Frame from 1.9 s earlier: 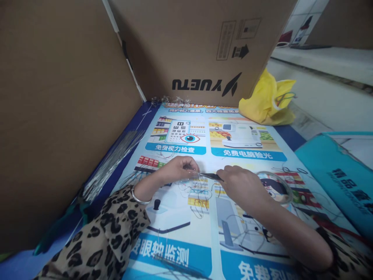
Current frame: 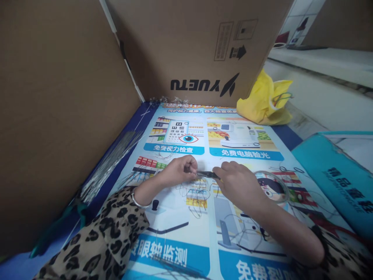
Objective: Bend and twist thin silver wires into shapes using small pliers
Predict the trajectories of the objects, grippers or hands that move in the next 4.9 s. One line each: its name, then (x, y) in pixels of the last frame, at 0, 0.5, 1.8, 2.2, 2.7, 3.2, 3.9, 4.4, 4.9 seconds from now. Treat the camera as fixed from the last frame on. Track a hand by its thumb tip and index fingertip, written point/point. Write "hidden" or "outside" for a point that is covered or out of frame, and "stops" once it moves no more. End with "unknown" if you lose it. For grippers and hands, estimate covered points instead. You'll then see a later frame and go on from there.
left hand: (198, 178)/(195, 171) (198, 179)/(196, 172) (194, 164)/(195, 170) (195, 163)/(195, 169) (195, 162)/(194, 168) (194, 163)/(193, 167) (198, 166)/(195, 170) stops

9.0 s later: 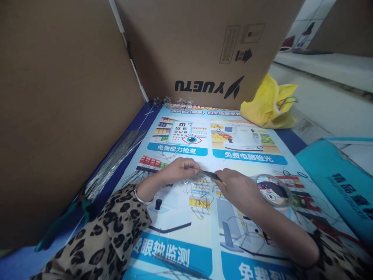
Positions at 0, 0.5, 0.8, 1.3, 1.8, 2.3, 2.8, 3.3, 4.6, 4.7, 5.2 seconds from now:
small needle-nose pliers with yellow handles: (214, 176) (213, 176) (215, 178) (219, 178) (222, 178) (223, 179) (221, 179) (219, 178) (214, 174) stops
right hand: (217, 181)/(219, 181) (218, 179)/(221, 180) (222, 179)/(222, 181) (224, 180)/(224, 180) (231, 179)/(229, 181) (232, 181)/(230, 183) (233, 181)/(231, 183) (232, 182)/(228, 184) (225, 174)/(224, 178) stops

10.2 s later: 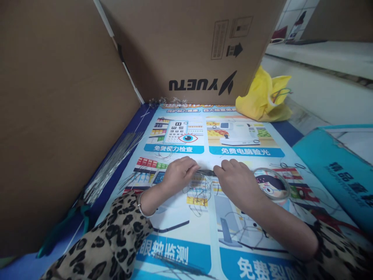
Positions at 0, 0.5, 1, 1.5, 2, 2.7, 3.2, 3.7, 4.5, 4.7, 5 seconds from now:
left hand: (198, 166)/(196, 171) (198, 167)/(198, 171) (195, 170)/(199, 173) (196, 171)/(197, 175) (196, 172)/(198, 174) (195, 172)/(198, 176) stops

